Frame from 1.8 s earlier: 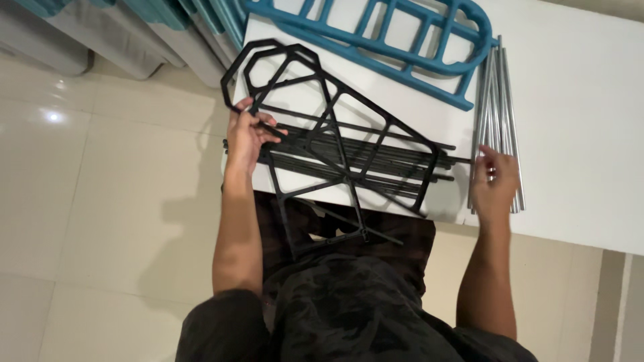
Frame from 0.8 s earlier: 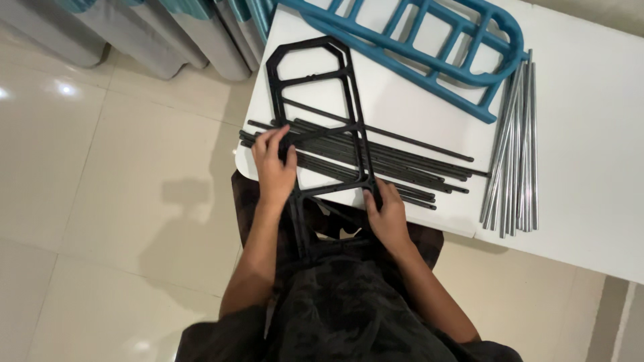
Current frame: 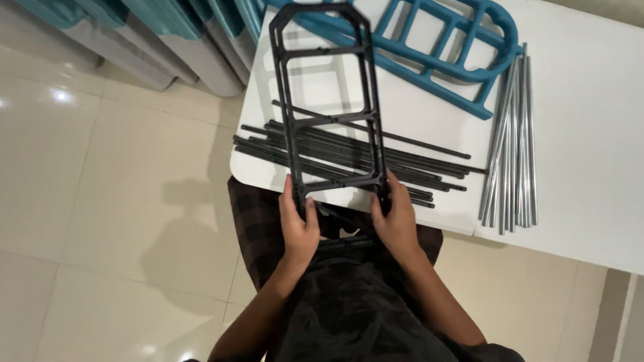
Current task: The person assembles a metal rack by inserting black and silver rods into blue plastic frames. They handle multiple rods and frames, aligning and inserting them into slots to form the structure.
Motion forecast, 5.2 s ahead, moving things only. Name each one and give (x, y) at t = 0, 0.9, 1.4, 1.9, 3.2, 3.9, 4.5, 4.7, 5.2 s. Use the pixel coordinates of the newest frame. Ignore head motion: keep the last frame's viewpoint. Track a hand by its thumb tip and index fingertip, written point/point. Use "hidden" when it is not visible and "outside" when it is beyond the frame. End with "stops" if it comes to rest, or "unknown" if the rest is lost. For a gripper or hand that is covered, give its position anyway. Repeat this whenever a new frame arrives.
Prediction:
pair of black plastic frames: (330, 123) (555, 127) (576, 146) (566, 144) (564, 152) stops
small bunch of black rods: (358, 221) (358, 221) (358, 221) (358, 221) (312, 202) (302, 193) (358, 141) (356, 140) hidden
left hand: (311, 199)/(290, 176) (496, 175)/(491, 135) (534, 185)/(528, 148) (430, 192)/(434, 186) (333, 202)/(336, 199) (335, 208)/(339, 200) (321, 170)/(322, 160) (321, 172)/(322, 165) (323, 174)/(324, 167)
right hand: (373, 196)/(389, 170) (543, 208)/(572, 193) (583, 211)/(599, 195) (570, 212)/(591, 203) (375, 235)/(373, 212) (368, 233)/(375, 222) (406, 168)/(416, 160) (408, 160)/(414, 150) (417, 110)/(421, 99)

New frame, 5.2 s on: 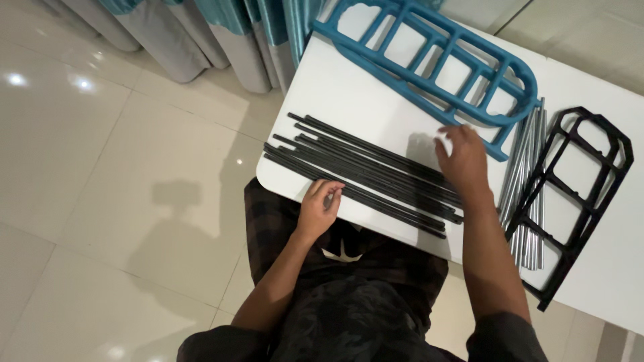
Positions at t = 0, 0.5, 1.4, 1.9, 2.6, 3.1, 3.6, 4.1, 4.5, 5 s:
blue plastic ladder frame: (428, 55) (428, 54) (406, 92) (390, 132) (385, 140) (385, 140) (382, 140) (374, 147) (346, 152) (250, 168)
left hand: (341, 191)/(342, 184) (340, 190)/(342, 185) (370, 158)/(375, 146) (382, 173)/(384, 159) (378, 185)/(379, 172) (379, 185)/(380, 172) (374, 179)/(379, 168) (362, 212)/(357, 193) (336, 228)/(328, 214) (249, 212)/(240, 201)
right hand: (438, 142)/(443, 133) (456, 112)/(465, 108) (465, 146)/(464, 138) (439, 192)/(438, 181) (422, 202)/(425, 190) (423, 201)/(423, 188) (431, 200)/(426, 185) (435, 186)/(421, 184) (427, 188)/(432, 188) (374, 189)/(378, 176)

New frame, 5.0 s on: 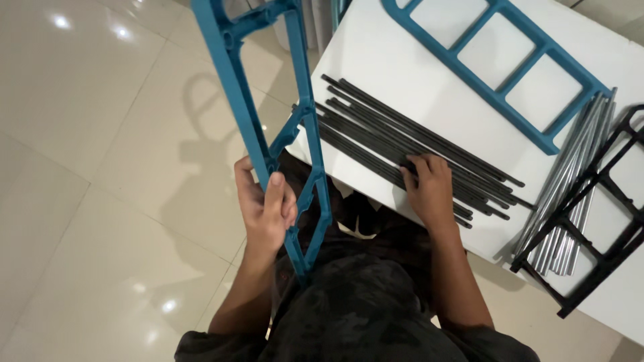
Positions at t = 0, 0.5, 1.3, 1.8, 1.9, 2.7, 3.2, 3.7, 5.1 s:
blue plastic ladder frame: (282, 131) (283, 134) (301, 129) (210, 105) (210, 112) (254, 139) (274, 137) (279, 137) (301, 133)
black rod: (431, 132) (431, 132) (430, 140) (437, 137) (438, 136) (441, 140) (458, 131) (464, 129) (495, 130)
left hand: (278, 174)/(269, 162) (279, 168)/(276, 154) (287, 127)/(266, 91) (198, 151)/(171, 97) (185, 157)/(170, 106) (174, 141)/(227, 111) (223, 64)/(296, 76) (237, 100)/(300, 121) (347, 88)/(340, 63)
right hand: (402, 170)/(409, 158) (431, 147)/(436, 136) (441, 145)/(438, 140) (445, 142)/(446, 137) (446, 142)/(446, 137) (446, 143)/(449, 136) (466, 143)/(472, 132) (492, 151)/(489, 130) (516, 148)/(505, 129)

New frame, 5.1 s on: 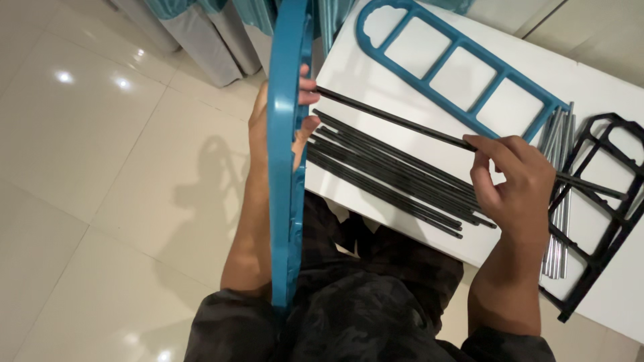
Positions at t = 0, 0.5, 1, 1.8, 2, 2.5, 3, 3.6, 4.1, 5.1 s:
blue plastic ladder frame: (287, 156) (293, 156) (299, 160) (283, 156) (281, 156) (283, 158) (281, 158) (294, 161) (305, 164) (289, 162)
black rod: (463, 143) (476, 140) (493, 135) (447, 92) (448, 94) (437, 94) (449, 97) (453, 108) (452, 114) (444, 110)
black rod: hidden hidden (406, 154) (406, 154) (400, 151) (405, 151) (432, 152) (458, 148) (482, 139) (469, 125)
left hand: (325, 114)/(317, 93) (295, 94)/(295, 81) (317, 121)/(325, 101) (297, 94)/(297, 81) (279, 89)/(289, 80) (300, 93)/(298, 83) (291, 105)/(296, 85) (307, 111)/(310, 88) (320, 113)/(321, 94) (307, 109)/(306, 94)
right hand: (484, 157)/(471, 141) (474, 146)/(485, 137) (491, 133)/(497, 128) (416, 158)/(418, 147) (416, 161)/(415, 153) (421, 159)/(423, 153) (467, 164)/(466, 157) (493, 157)/(490, 153) (524, 143)/(511, 139) (501, 135)/(487, 126)

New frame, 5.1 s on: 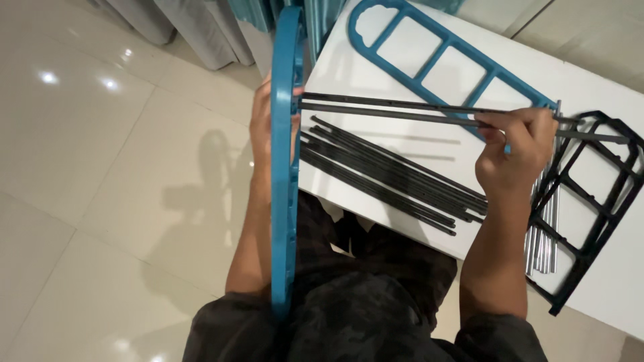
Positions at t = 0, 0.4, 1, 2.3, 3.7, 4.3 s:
blue plastic ladder frame: (284, 161) (270, 160) (266, 163) (270, 162) (278, 167) (282, 167)
black rod: (438, 108) (422, 94) (401, 92) (407, 95) (421, 109) (422, 108)
black rod: (463, 122) (440, 109) (416, 107) (423, 109) (439, 122) (437, 117)
black rod: hidden (401, 157) (401, 159) (415, 158) (443, 154) (456, 151)
left hand: (301, 108)/(300, 93) (282, 105)/(275, 90) (271, 106)/(269, 95) (275, 109)/(273, 94) (254, 128)/(287, 97) (268, 125)/(294, 91)
right hand: (494, 132)/(480, 123) (465, 132)/(464, 134) (410, 165)/(410, 158) (422, 167)/(423, 161) (462, 159)/(463, 152) (470, 157)/(470, 150)

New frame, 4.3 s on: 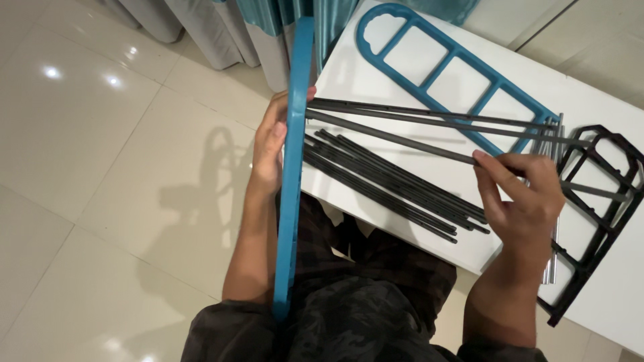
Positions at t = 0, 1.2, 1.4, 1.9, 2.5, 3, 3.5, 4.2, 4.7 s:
blue plastic ladder frame: (293, 166) (303, 179) (298, 176) (266, 169) (226, 185) (227, 185) (224, 185) (236, 185) (287, 175)
blue plastic ladder frame: (456, 82) (456, 82) (456, 82) (456, 82) (456, 82) (460, 80) (454, 73) (586, 54) outside
black rod: (435, 114) (446, 132) (436, 125) (387, 100) (346, 76) (347, 76) (347, 77) (366, 84) (416, 118)
black rod: (448, 124) (459, 141) (446, 131) (392, 100) (350, 74) (343, 74) (346, 69) (364, 79) (421, 109)
black rod: (465, 158) (484, 140) (470, 137) (422, 101) (347, 64) (340, 63) (343, 53) (363, 66) (427, 96)
left hand: (283, 124)/(308, 92) (306, 124)/(325, 113) (298, 121)/(315, 111) (252, 99)/(268, 92) (166, 103)/(187, 95) (168, 105)/(191, 97) (159, 107)/(184, 96) (178, 108)/(203, 98) (268, 87)/(286, 88)
right hand: (476, 165)/(478, 158) (484, 146)/(484, 138) (469, 140)/(470, 131) (475, 148)/(473, 142) (464, 139)/(472, 126) (440, 121)/(446, 101) (456, 110)/(461, 94) (574, 97)/(574, 86) outside

